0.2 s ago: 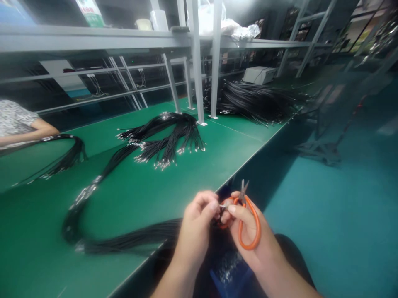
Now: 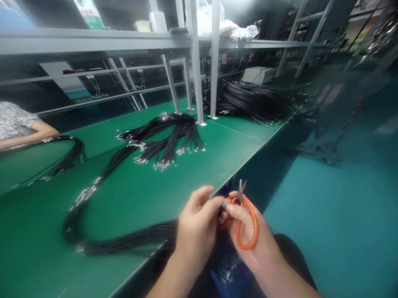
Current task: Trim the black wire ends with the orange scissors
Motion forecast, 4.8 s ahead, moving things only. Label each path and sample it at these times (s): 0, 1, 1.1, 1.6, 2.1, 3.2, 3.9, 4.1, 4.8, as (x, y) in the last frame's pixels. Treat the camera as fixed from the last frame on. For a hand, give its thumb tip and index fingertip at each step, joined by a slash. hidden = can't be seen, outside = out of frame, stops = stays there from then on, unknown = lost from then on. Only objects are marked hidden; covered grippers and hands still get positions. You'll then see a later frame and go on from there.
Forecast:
orange-handled scissors: (242, 212) (242, 212) (240, 214) (230, 213) (230, 230) (235, 233) (238, 233) (256, 222) (246, 213)
black wire with metal tip: (223, 207) (217, 205) (217, 205) (216, 205) (211, 203) (217, 204) (220, 203) (223, 201) (227, 208)
left hand: (214, 206)/(222, 201) (218, 210)/(215, 216) (218, 210)/(215, 217) (216, 210)/(215, 217) (210, 205)/(211, 207) (217, 205)/(219, 206) (218, 205)/(221, 208) (222, 205)/(223, 207) (225, 211)/(225, 218)
right hand: (227, 205)/(232, 197) (224, 200)/(233, 191) (224, 202)/(230, 192) (221, 210)/(223, 200) (213, 234)/(216, 228) (219, 233)/(223, 230) (218, 230)/(226, 228) (233, 213)/(241, 206) (229, 207)/(236, 195)

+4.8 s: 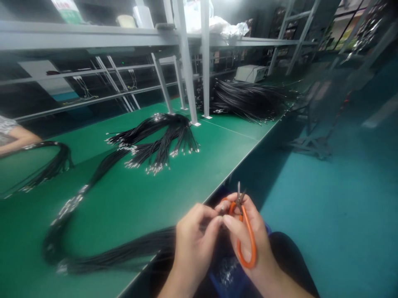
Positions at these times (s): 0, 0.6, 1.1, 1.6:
orange-handled scissors: (241, 220) (240, 218) (249, 227) (242, 234)
black wire with metal tip: (221, 215) (220, 217) (213, 212) (215, 215)
left hand: (220, 218)/(220, 225) (220, 220)/(219, 227) (213, 214)/(211, 220) (213, 217)/(212, 224)
right hand: (224, 214)/(231, 201) (225, 214)/(229, 202) (229, 229)/(228, 214) (234, 240)/(222, 236)

